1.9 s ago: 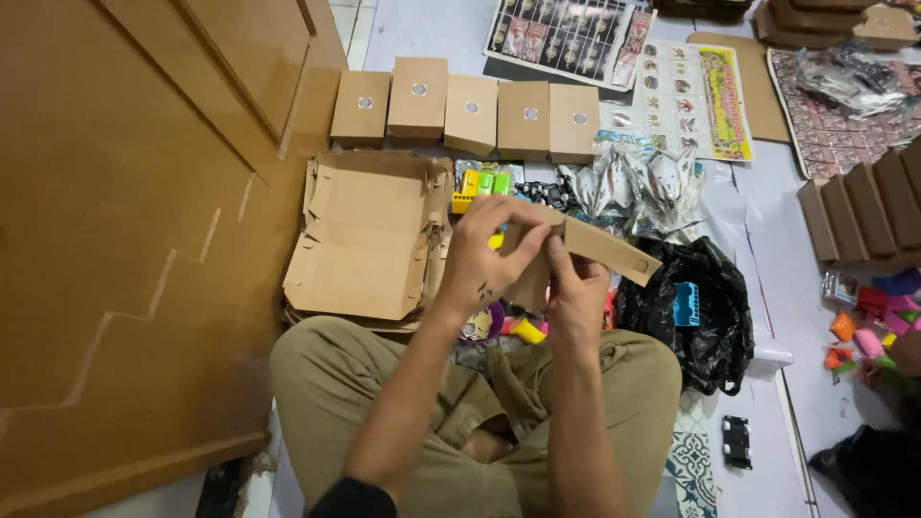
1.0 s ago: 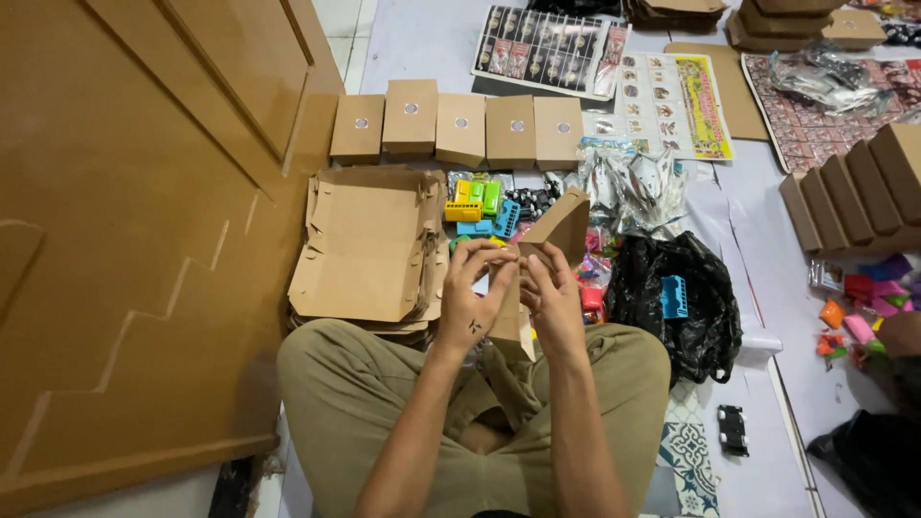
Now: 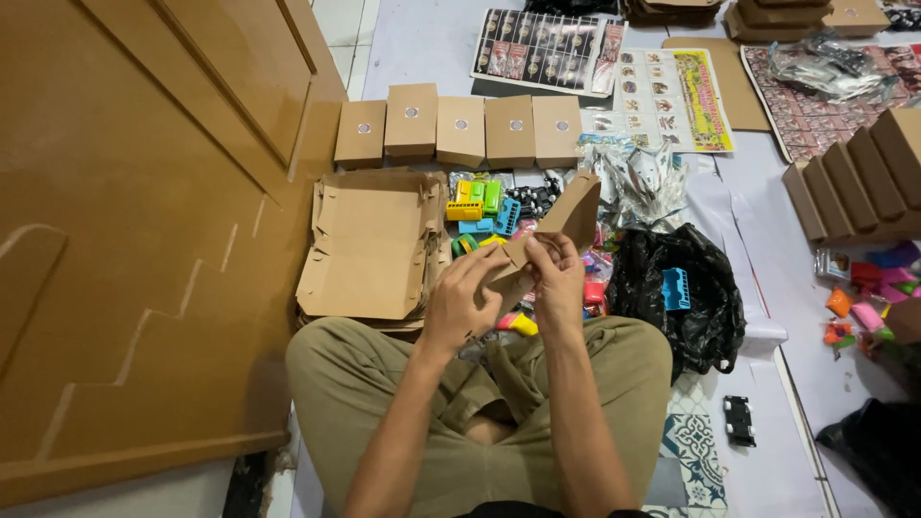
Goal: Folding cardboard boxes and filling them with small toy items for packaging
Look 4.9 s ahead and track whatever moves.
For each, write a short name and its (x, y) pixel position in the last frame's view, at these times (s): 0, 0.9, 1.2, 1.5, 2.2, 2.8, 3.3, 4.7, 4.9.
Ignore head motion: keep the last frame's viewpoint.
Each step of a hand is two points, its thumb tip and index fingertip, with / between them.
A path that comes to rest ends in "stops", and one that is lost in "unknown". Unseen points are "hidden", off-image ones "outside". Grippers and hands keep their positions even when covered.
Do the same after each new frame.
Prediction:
folding brown cardboard box: (540, 248) (537, 270) (536, 273) (533, 271) (541, 268) (543, 270) (539, 275) stops
left hand: (487, 292)/(509, 260) (479, 259)/(480, 258) (485, 259)/(482, 259) (489, 259)/(486, 258) (486, 261)/(484, 261) (487, 262)/(481, 265) (490, 269)/(480, 271) (466, 259)/(482, 253) (455, 261)/(471, 257)
right hand: (528, 241)/(541, 233) (508, 250)/(516, 248) (504, 259)/(514, 255) (503, 260)/(514, 254) (503, 263)/(512, 260) (500, 264)/(509, 260) (500, 267)/(508, 258) (483, 277)/(481, 272) (483, 275)/(485, 266)

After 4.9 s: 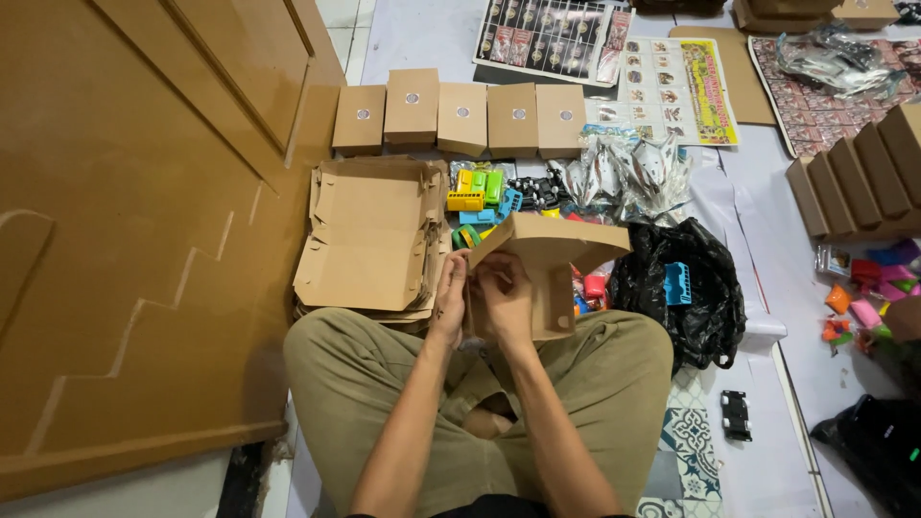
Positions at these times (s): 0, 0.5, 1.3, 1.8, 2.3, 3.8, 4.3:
folding brown cardboard box: (541, 270) (540, 267) (513, 258) (482, 255) (509, 287) (492, 296) (491, 287)
left hand: (457, 252)/(473, 248) (450, 255)/(468, 247) (443, 265)/(457, 263) (449, 232)/(439, 242) (473, 254)/(443, 212) (426, 238)/(435, 202) (429, 240)/(432, 196)
right hand: (485, 267)/(487, 257) (477, 269)/(481, 262) (466, 285)/(459, 273) (531, 247)/(538, 230) (559, 229)/(568, 221) (561, 241)/(553, 211) (550, 231)/(546, 222)

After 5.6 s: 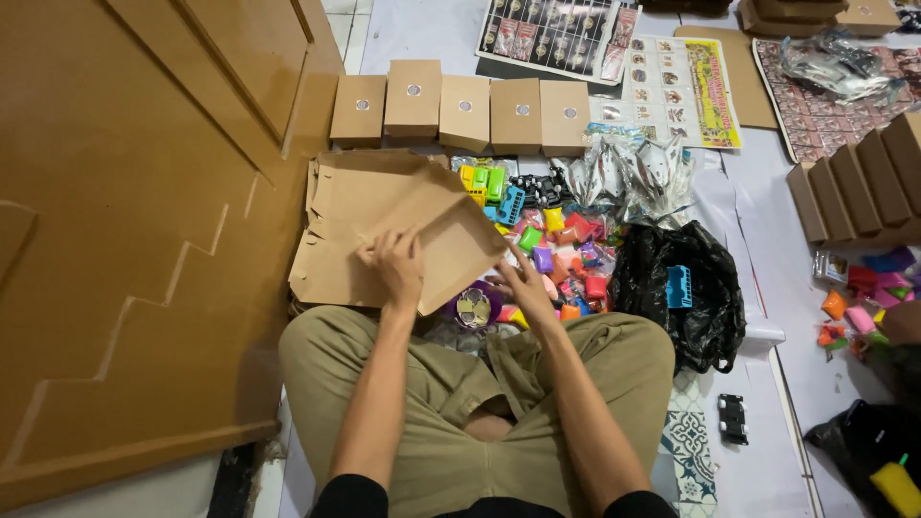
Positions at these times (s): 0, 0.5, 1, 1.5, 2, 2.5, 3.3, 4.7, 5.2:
blue toy bus: (679, 286) (688, 276) (673, 280) (698, 268) (740, 295) (700, 275) (660, 275) (683, 282) (683, 282)
small black plastic bag: hidden hidden hidden hidden (650, 261) (656, 254) (541, 271) (526, 300) (522, 291)
left hand: (419, 235)/(424, 228) (487, 255)/(486, 252) (585, 290)/(590, 280) (639, 282)/(638, 269) (637, 278)/(630, 280) (637, 257)/(636, 249) (491, 251)/(494, 241) (524, 294)/(523, 279) (491, 283)/(500, 260)
right hand: (499, 261)/(510, 242) (668, 270)/(693, 256) (643, 288)/(682, 263) (677, 282)/(709, 241) (711, 289)/(761, 266) (675, 286)/(708, 251) (653, 287)/(668, 266) (536, 285)/(534, 257) (547, 283)/(546, 271)

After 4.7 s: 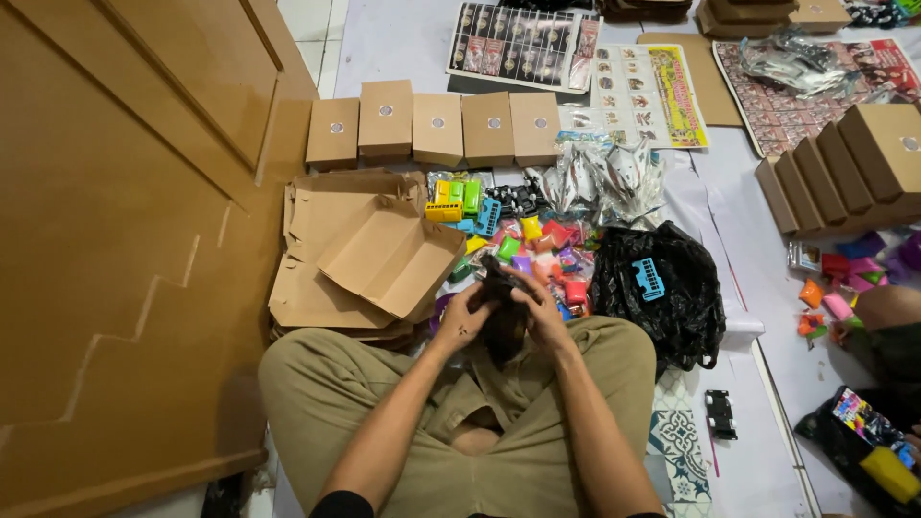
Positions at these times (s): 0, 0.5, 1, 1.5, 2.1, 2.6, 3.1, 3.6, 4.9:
small black plastic bag: (502, 309) (499, 301) (506, 287) (501, 312) (496, 291) (490, 302) (491, 303) (482, 299) (484, 291)
purple clay packet: (521, 265) (521, 265) (521, 265) (521, 265) (521, 265) (521, 265) (521, 265) (521, 265) (511, 283)
left hand: (499, 304)/(498, 289) (468, 295)/(475, 272) (482, 296)/(488, 286) (490, 311)/(487, 291) (451, 288)/(463, 281) (477, 279)/(480, 282) (469, 305)/(472, 283) (448, 294)/(444, 274) (458, 307)/(459, 291)
right hand: (510, 294)/(507, 266) (524, 292)/(522, 280) (529, 285)/(535, 262) (522, 301)/(510, 280) (534, 282)/(532, 277) (501, 333)/(506, 296) (498, 345)/(503, 294) (532, 272)/(531, 270) (508, 293)/(511, 273)

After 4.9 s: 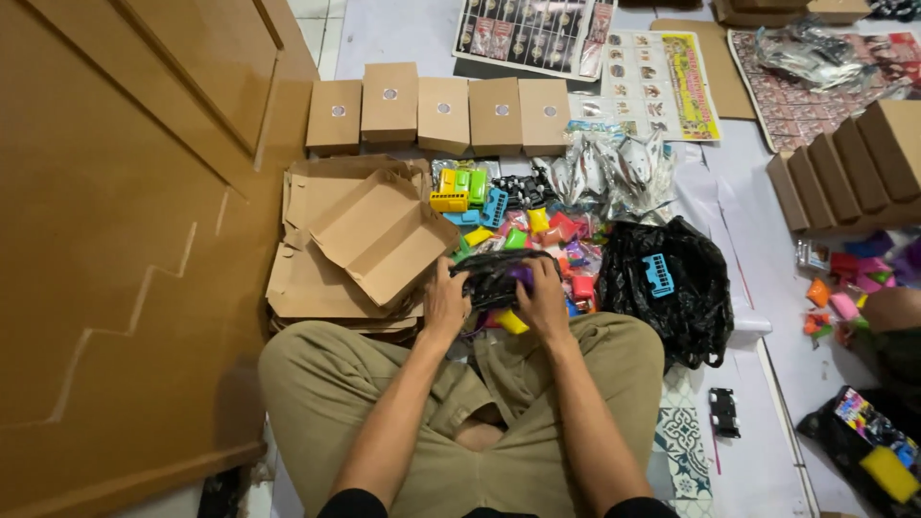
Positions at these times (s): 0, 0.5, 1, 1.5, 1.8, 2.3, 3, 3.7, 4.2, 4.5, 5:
purple clay packet: (521, 275) (491, 272) (496, 271) stops
orange clay packet: (550, 268) (550, 268) (553, 257) (556, 246) (558, 239) (487, 280) stops
pink clay packet: hidden (539, 288) hidden hidden hidden hidden hidden (510, 256) (477, 281) (468, 281) (468, 281)
left hand: (465, 298)/(466, 281) (475, 296)/(477, 278) (467, 292)/(461, 277) (472, 290)/(469, 283) (471, 287)/(469, 274) (468, 292)/(465, 264) (471, 277)/(474, 261) (465, 285)/(466, 258) (467, 283)/(472, 257) (467, 281)/(468, 258) (461, 286)/(465, 261)
right hand: (517, 285)/(521, 264) (485, 283)/(493, 270) (503, 272)/(505, 258) (546, 273)/(553, 251) (552, 256)/(566, 244) (492, 285)/(497, 281) (536, 282)/(539, 274) (512, 268)/(525, 246) (489, 283)/(482, 276) (549, 275)/(541, 260) (538, 276)/(536, 269)

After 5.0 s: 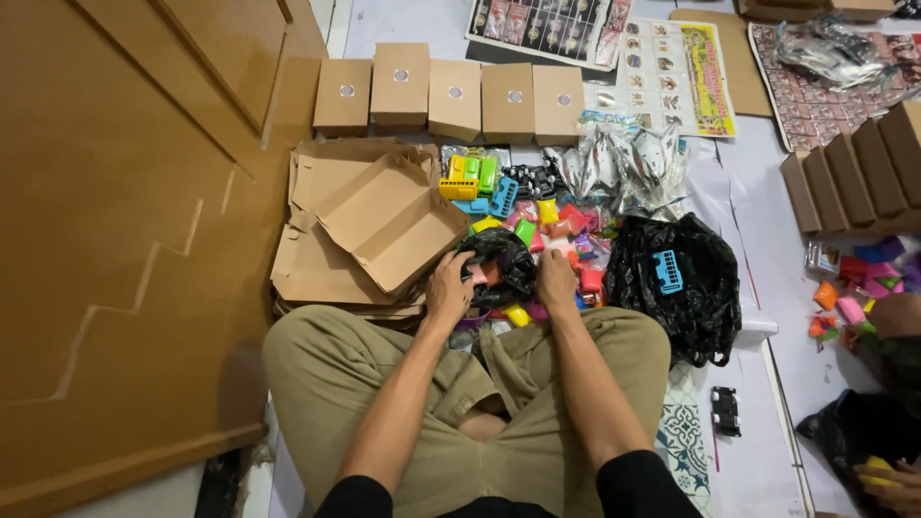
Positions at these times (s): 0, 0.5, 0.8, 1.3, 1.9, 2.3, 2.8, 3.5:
left hand: (469, 278)/(473, 253) (471, 277)/(475, 254) (470, 276)/(473, 252) (472, 276)/(474, 252) (468, 279)/(476, 252) (471, 276)/(478, 272) stops
right hand: (546, 271)/(544, 264) (543, 269)/(543, 264) (541, 272)/(541, 266) (558, 252)/(559, 243) (483, 272)/(479, 275) (483, 284)/(482, 279) (503, 268)/(495, 262) (526, 264)/(526, 255)

